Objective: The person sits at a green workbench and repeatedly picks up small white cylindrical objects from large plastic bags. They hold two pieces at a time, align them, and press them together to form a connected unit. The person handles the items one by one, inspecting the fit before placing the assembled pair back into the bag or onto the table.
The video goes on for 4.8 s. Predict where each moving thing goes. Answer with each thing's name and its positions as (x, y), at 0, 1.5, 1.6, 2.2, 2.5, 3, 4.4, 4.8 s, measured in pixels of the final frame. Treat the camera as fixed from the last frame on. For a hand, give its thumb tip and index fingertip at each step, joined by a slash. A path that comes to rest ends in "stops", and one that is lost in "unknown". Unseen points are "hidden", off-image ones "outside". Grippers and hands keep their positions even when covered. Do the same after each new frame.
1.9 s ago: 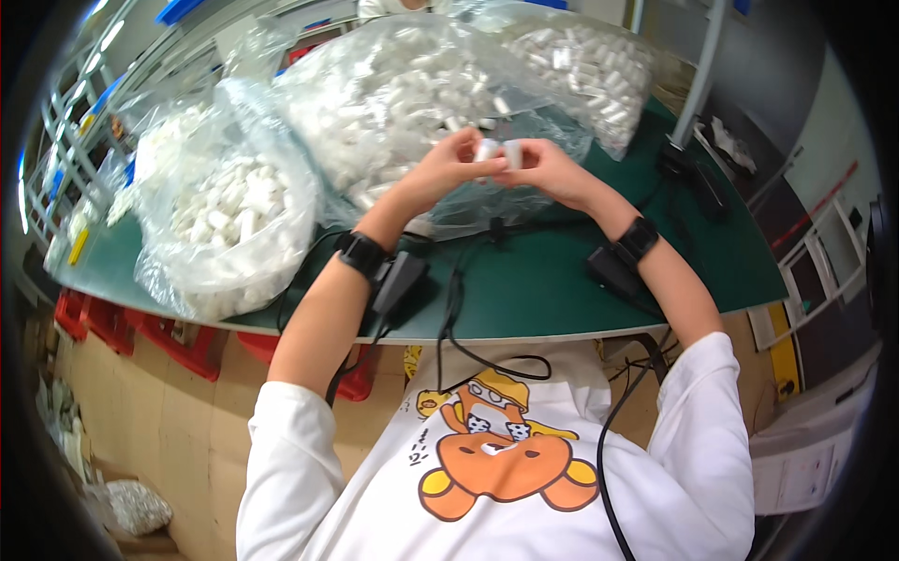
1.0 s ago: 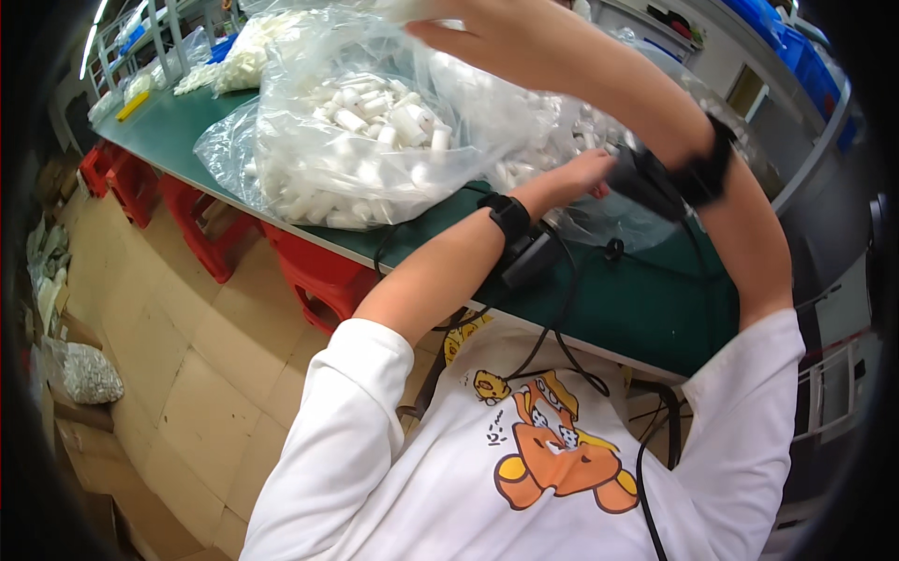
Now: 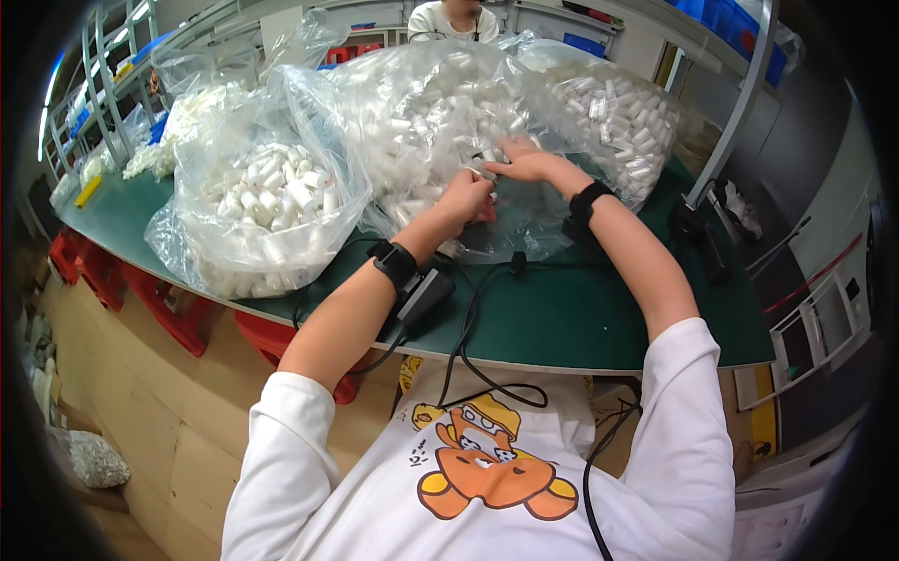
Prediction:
white plastic cylinder: (475, 174) (490, 183) (489, 183) (487, 191) (486, 191) (492, 185) (490, 193) (500, 185)
white plastic cylinder: hidden (522, 188) (524, 189) (546, 200) (545, 202) (533, 189) (544, 202) (541, 196)
left hand: (490, 186)/(486, 187) (488, 163)/(501, 176) (486, 164)/(500, 178) (501, 179)/(498, 188) (498, 182)/(501, 187) (500, 174)/(507, 175) (503, 172)/(510, 184) (502, 176)/(516, 177)
right hand: (484, 170)/(499, 143) (527, 187)/(514, 186) (529, 187)/(515, 185) (536, 178)/(544, 201) (535, 180)/(543, 200) (536, 183)/(516, 188) (536, 177)/(540, 203) (542, 170)/(532, 197)

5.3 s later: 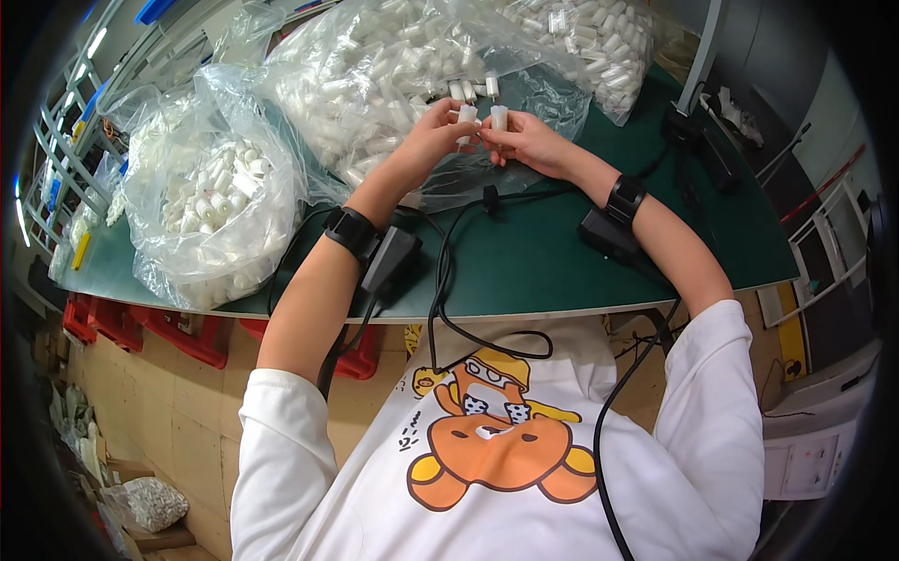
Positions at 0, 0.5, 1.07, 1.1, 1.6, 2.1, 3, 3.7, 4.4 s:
white plastic cylinder: (465, 123) (457, 122) (453, 125) (451, 126) (446, 129) (453, 122) (478, 118) (474, 122) hidden
white plastic cylinder: (499, 122) (516, 121) (517, 130) (517, 130) (519, 134) (511, 124) (510, 122) (492, 120) (489, 124)
left hand: (474, 124)/(474, 113) (474, 121)/(463, 110) (469, 105)/(458, 124) (468, 105)/(457, 125) (461, 112)/(451, 128) (450, 99)/(478, 114) (479, 120)/(481, 108) (477, 120)/(478, 115) unknown
right hand: (486, 132)/(480, 131) (484, 134)/(496, 138) (499, 99)/(509, 135) (502, 96)/(511, 135) (497, 114)/(514, 140) (513, 84)/(500, 135) (485, 134)/(478, 129) (485, 134)/(478, 128) (499, 114)/(484, 122)

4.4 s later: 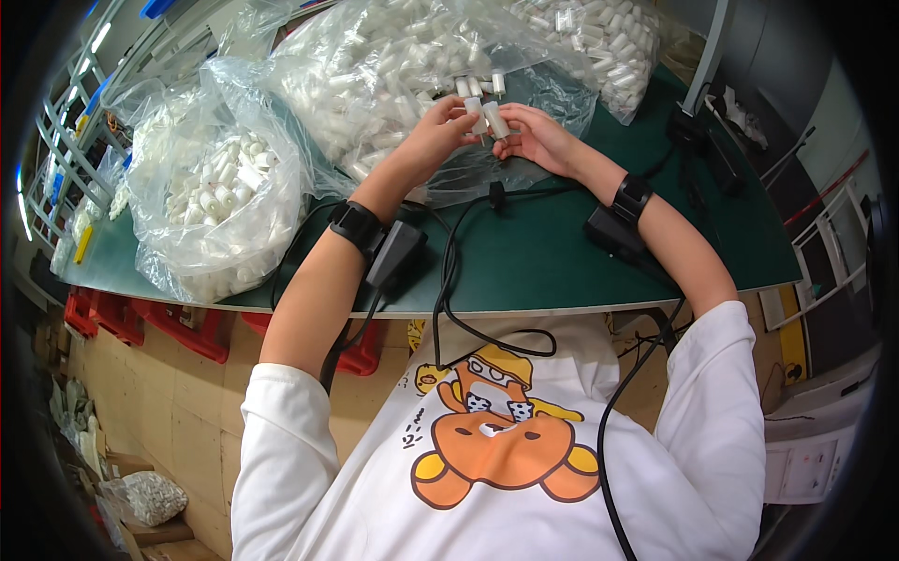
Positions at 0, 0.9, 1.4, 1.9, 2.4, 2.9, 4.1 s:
white plastic cylinder: hidden (484, 118) (484, 120) (482, 83) (229, 87) hidden hidden
white plastic cylinder: (496, 121) (509, 121) (510, 125) (518, 91) (249, 82) hidden hidden
right hand: (505, 111)/(491, 118) (508, 104)/(494, 121) (496, 139)/(493, 127) (498, 102)/(503, 90) (244, 116)/(255, 71) (509, 169)/(523, 165) (479, 134)/(478, 118)

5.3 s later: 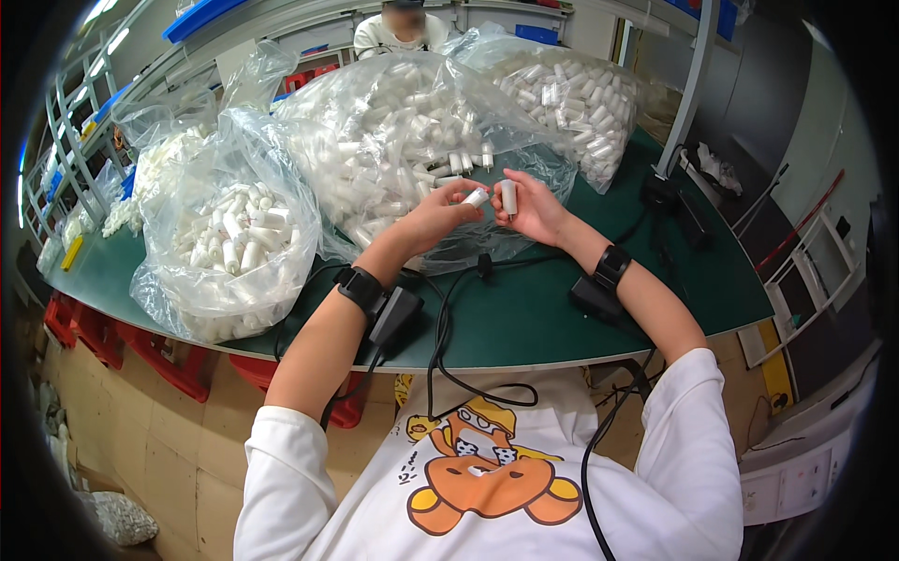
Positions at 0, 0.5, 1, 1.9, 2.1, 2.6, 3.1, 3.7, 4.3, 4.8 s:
white plastic cylinder: (475, 199) (462, 193) (457, 190) (457, 196) (457, 194) (457, 201) (461, 196) (451, 191) stops
left hand: (477, 212)/(486, 194) (475, 191)/(478, 195) (462, 175)/(471, 178) (459, 176)/(474, 184) (457, 175)/(474, 184) (472, 182)/(471, 197) (468, 178)/(474, 191) (455, 169)/(459, 192) (446, 164)/(467, 179) (443, 162)/(461, 189)
right hand: (508, 171)/(498, 192) (505, 183)/(510, 199) (499, 176)/(479, 193) (498, 173)/(481, 193) (499, 175)/(475, 194) (500, 178)/(492, 200) (504, 175)/(490, 190) (506, 175)/(494, 191) (511, 175)/(488, 184) (513, 165)/(504, 192)

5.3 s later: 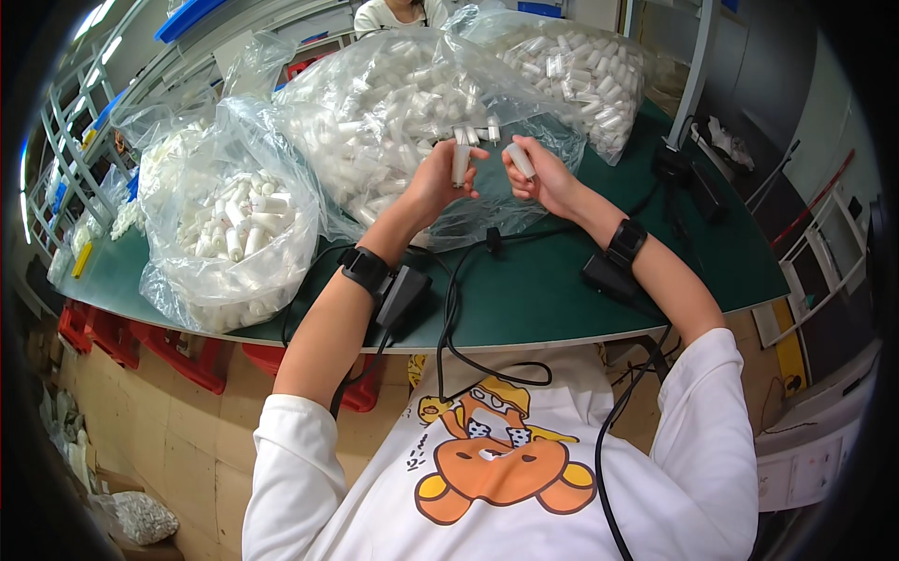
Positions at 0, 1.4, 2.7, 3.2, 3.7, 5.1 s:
left hand: (454, 145)/(483, 160) (459, 137)/(474, 153) (480, 152)/(490, 170) (477, 166)/(486, 174) stops
right hand: (516, 139)/(507, 163) (504, 147)/(491, 170) (393, 511)/(339, 492) outside (514, 233)/(506, 225) (481, 163)/(504, 143)

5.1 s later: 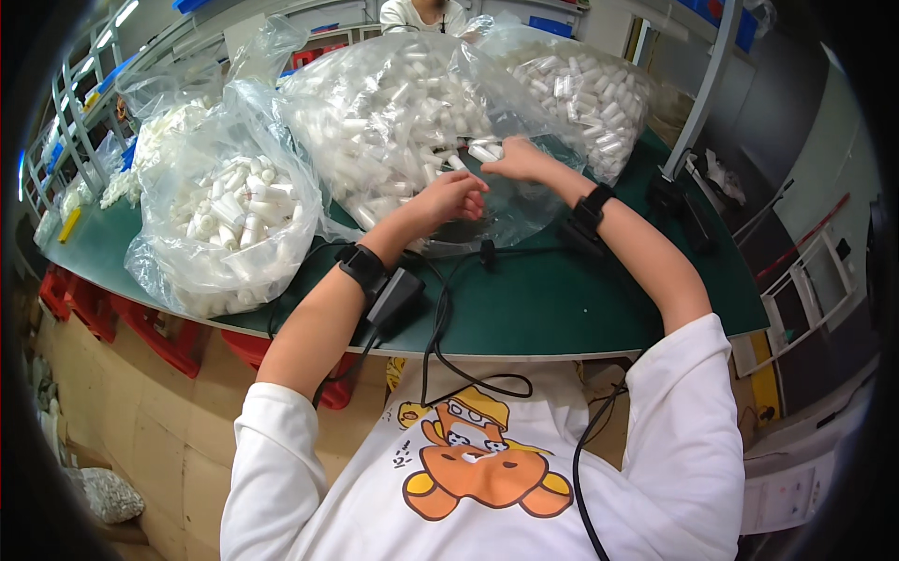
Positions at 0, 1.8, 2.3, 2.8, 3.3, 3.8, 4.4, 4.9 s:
white plastic cylinder: (458, 165) (466, 178) (472, 180) (463, 182) (456, 169) (456, 178) (462, 171) (467, 186)
white plastic cylinder: (494, 150) (501, 188) (508, 189) (532, 187) (524, 188) (525, 182) (531, 182) (516, 187)
white plastic cylinder: (482, 154) (495, 213) stops
left hand: (477, 182)/(482, 190) (480, 178)/(491, 171) (487, 179)/(500, 171) (476, 172)/(469, 185) (473, 155)/(466, 169) (468, 156)/(480, 164) (464, 163)/(469, 166) (479, 162)/(487, 175)
right hand: (477, 174)/(502, 156) (502, 195)/(493, 183) (503, 190)/(497, 192) (516, 174)/(530, 193) (516, 171)/(519, 190) (528, 161)/(515, 180) (520, 165)/(516, 180) (519, 162)/(502, 182)

